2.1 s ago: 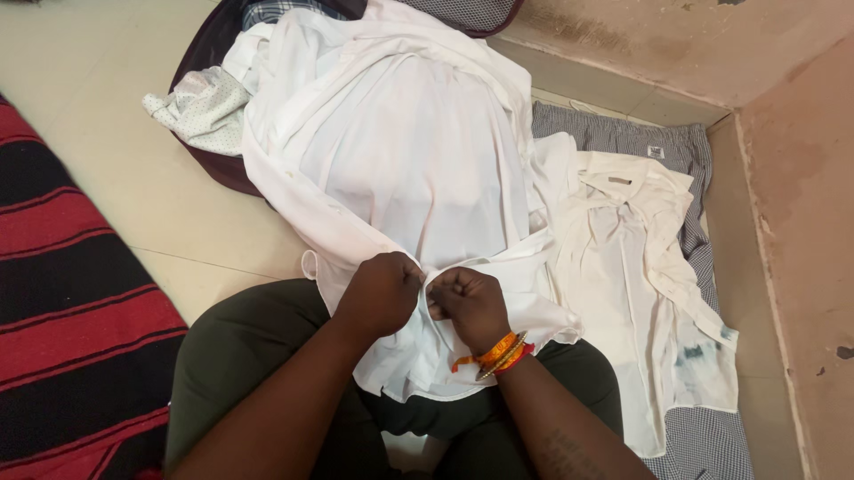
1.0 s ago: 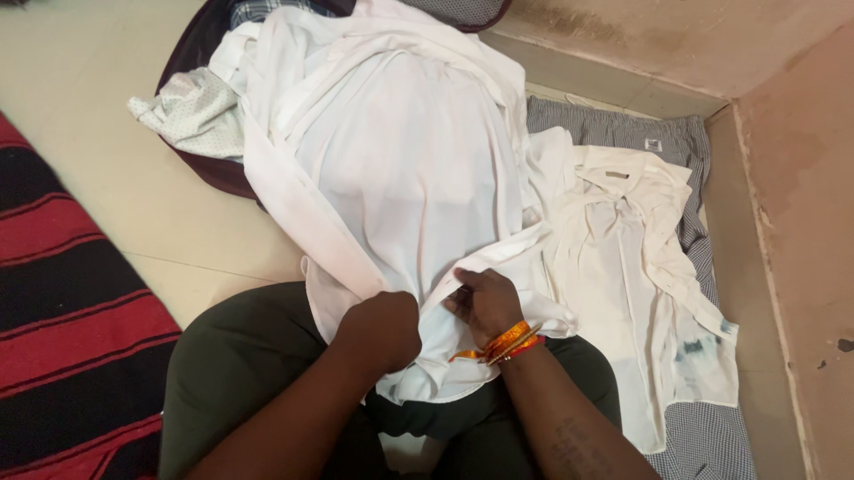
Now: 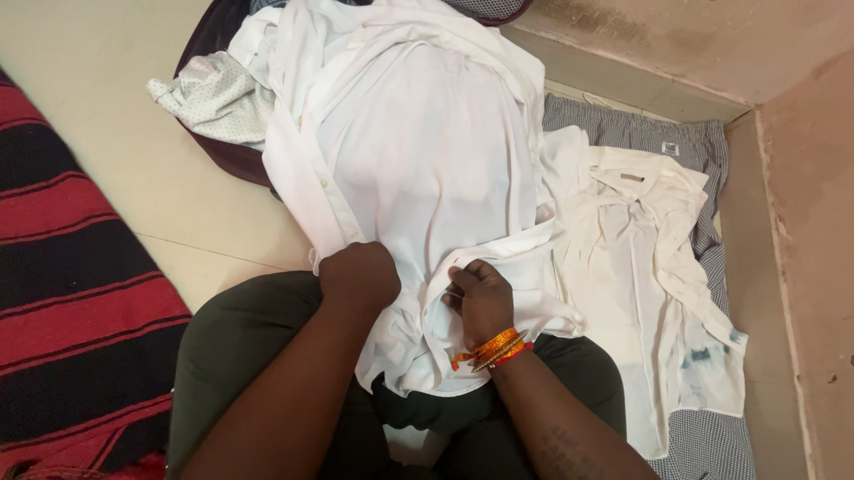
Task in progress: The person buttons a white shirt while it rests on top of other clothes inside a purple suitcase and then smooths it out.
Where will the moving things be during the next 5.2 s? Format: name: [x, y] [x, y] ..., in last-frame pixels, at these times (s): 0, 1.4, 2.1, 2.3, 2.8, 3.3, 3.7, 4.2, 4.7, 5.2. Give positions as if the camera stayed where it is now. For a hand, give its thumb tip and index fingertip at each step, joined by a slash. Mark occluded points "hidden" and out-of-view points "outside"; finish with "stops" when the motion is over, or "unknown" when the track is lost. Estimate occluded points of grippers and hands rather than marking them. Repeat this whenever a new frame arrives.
left hand: [378, 271]/[376, 272] [428, 265]/[427, 262] [430, 268]/[432, 260] [427, 273]/[428, 250] [428, 273]/[426, 246] [438, 286]/[443, 252] [445, 285]/[437, 256] [423, 307]/[415, 305] [418, 258]/[391, 255] [421, 247]/[413, 234]
right hand: [452, 269]/[457, 274] [444, 278]/[441, 277] [441, 281]/[442, 275] [441, 280]/[440, 281] [448, 275]/[442, 272] [452, 281]/[450, 279] [450, 277]/[449, 280] [467, 262]/[464, 263] [463, 267]/[467, 272] [472, 261]/[476, 268]

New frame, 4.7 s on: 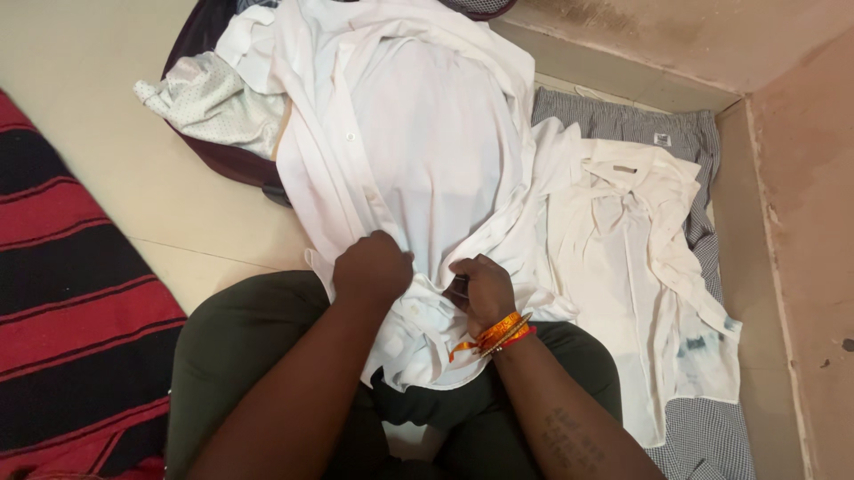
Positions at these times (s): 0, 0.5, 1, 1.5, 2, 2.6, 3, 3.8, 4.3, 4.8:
left hand: [412, 257]/[385, 254] [414, 245]/[406, 233] [396, 256]/[389, 251] [408, 240]/[393, 226] [414, 232]/[400, 224] [429, 239]/[431, 230] [429, 236]/[431, 229] [440, 248]/[432, 241] [441, 244]/[437, 245] [437, 236]/[443, 245]
right hand: [457, 265]/[461, 270] [465, 258]/[470, 265] [451, 255]/[455, 263] [460, 242]/[460, 246] [467, 236]/[470, 240] [447, 243]/[457, 258] [451, 248]/[448, 254] [444, 246]/[449, 249] [440, 244]/[444, 239] [445, 242]/[443, 232]

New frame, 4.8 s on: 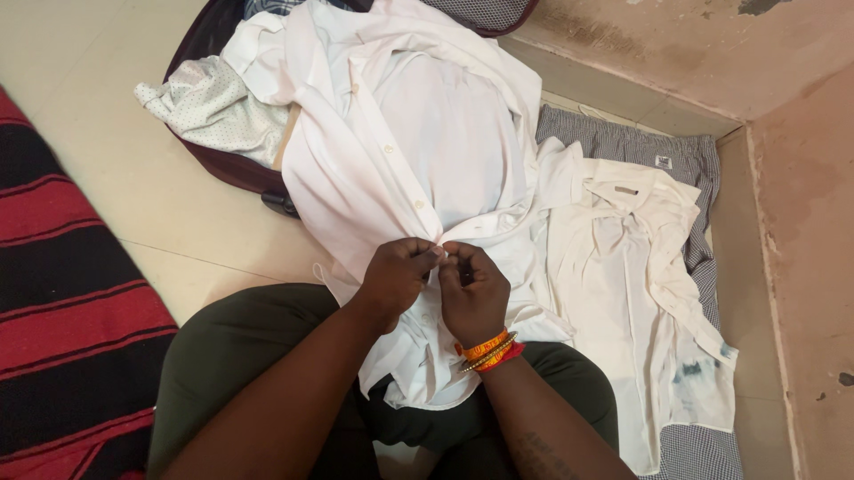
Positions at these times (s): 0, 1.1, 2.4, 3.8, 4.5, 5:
white button-up shirt: [418, 195] [417, 196] [417, 197] [420, 191] [427, 180] [427, 181]
left hand: [440, 253]/[445, 261] [399, 317]/[398, 313] [408, 256]/[405, 233] [414, 240]/[399, 242] [435, 245]/[437, 242] [427, 247]/[430, 244]
right hand: [448, 260]/[447, 248] [434, 262]/[445, 279] [439, 261]/[448, 273] [432, 262]/[434, 269] [440, 247]/[442, 265] [438, 258]/[433, 258]

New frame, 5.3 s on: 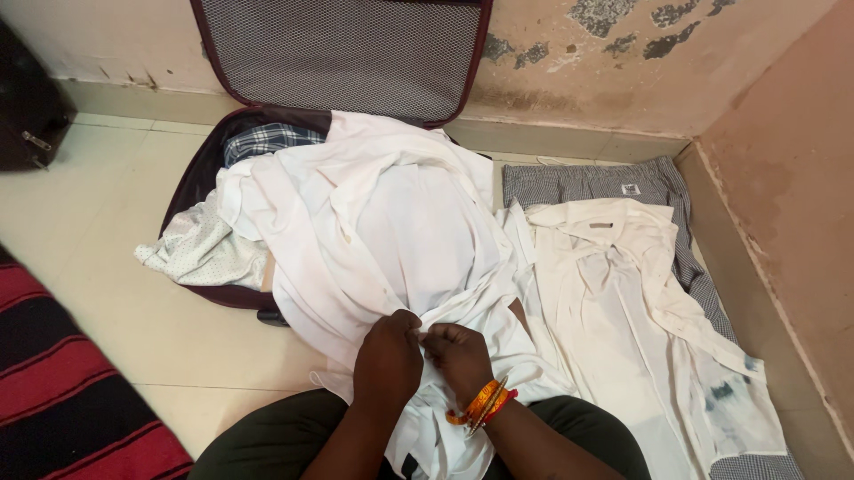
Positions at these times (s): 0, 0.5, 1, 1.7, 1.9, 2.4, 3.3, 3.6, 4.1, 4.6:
right hand: [424, 339]/[421, 344] [429, 338]/[422, 337] [426, 337]/[425, 341] [429, 336]/[426, 337] [426, 337]/[425, 339] [434, 324]/[438, 331] [436, 327]/[435, 330] [435, 322]/[434, 326] [437, 328]/[436, 330] [442, 323]/[441, 327]

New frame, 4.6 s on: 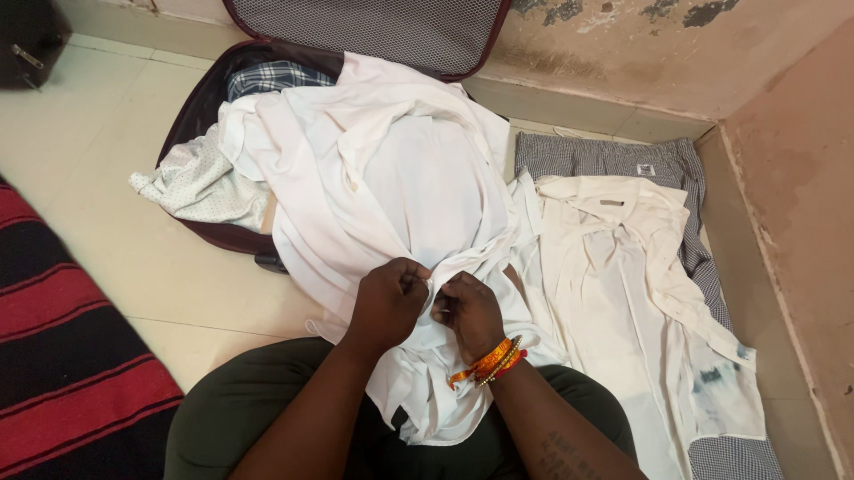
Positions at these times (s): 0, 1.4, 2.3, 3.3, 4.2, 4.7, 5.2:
left hand: [420, 284]/[424, 280] [425, 287]/[429, 285] [419, 292]/[417, 282] [428, 397]/[428, 379] [436, 311]/[427, 293] [415, 265]/[399, 268] [416, 289]/[425, 272]
right hand: [448, 284]/[447, 288] [439, 292]/[436, 279] [442, 287]/[441, 276] [511, 271]/[502, 262] [485, 251]/[476, 239] [466, 267]/[468, 270] [468, 277]/[466, 287]

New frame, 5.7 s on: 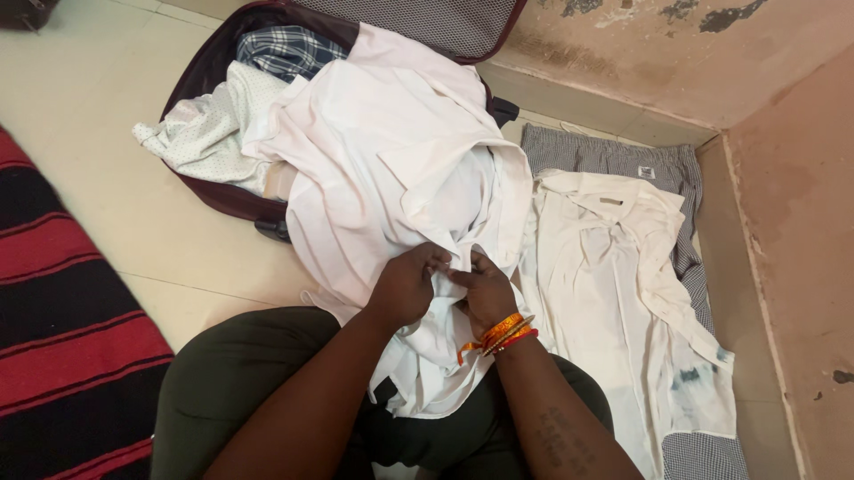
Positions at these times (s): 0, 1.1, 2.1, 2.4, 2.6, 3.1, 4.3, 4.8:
left hand: [425, 270]/[442, 259] [424, 277]/[423, 266] [426, 278]/[425, 271] [428, 270]/[430, 268] [431, 270]/[432, 269] [428, 269]/[431, 267] stops
right hand: [451, 271]/[452, 252] [446, 273]/[444, 262] [438, 277]/[440, 261] [443, 272]/[439, 258] [446, 270]/[442, 260] [445, 269]/[445, 253] [436, 281]/[444, 263] [433, 282]/[440, 260]

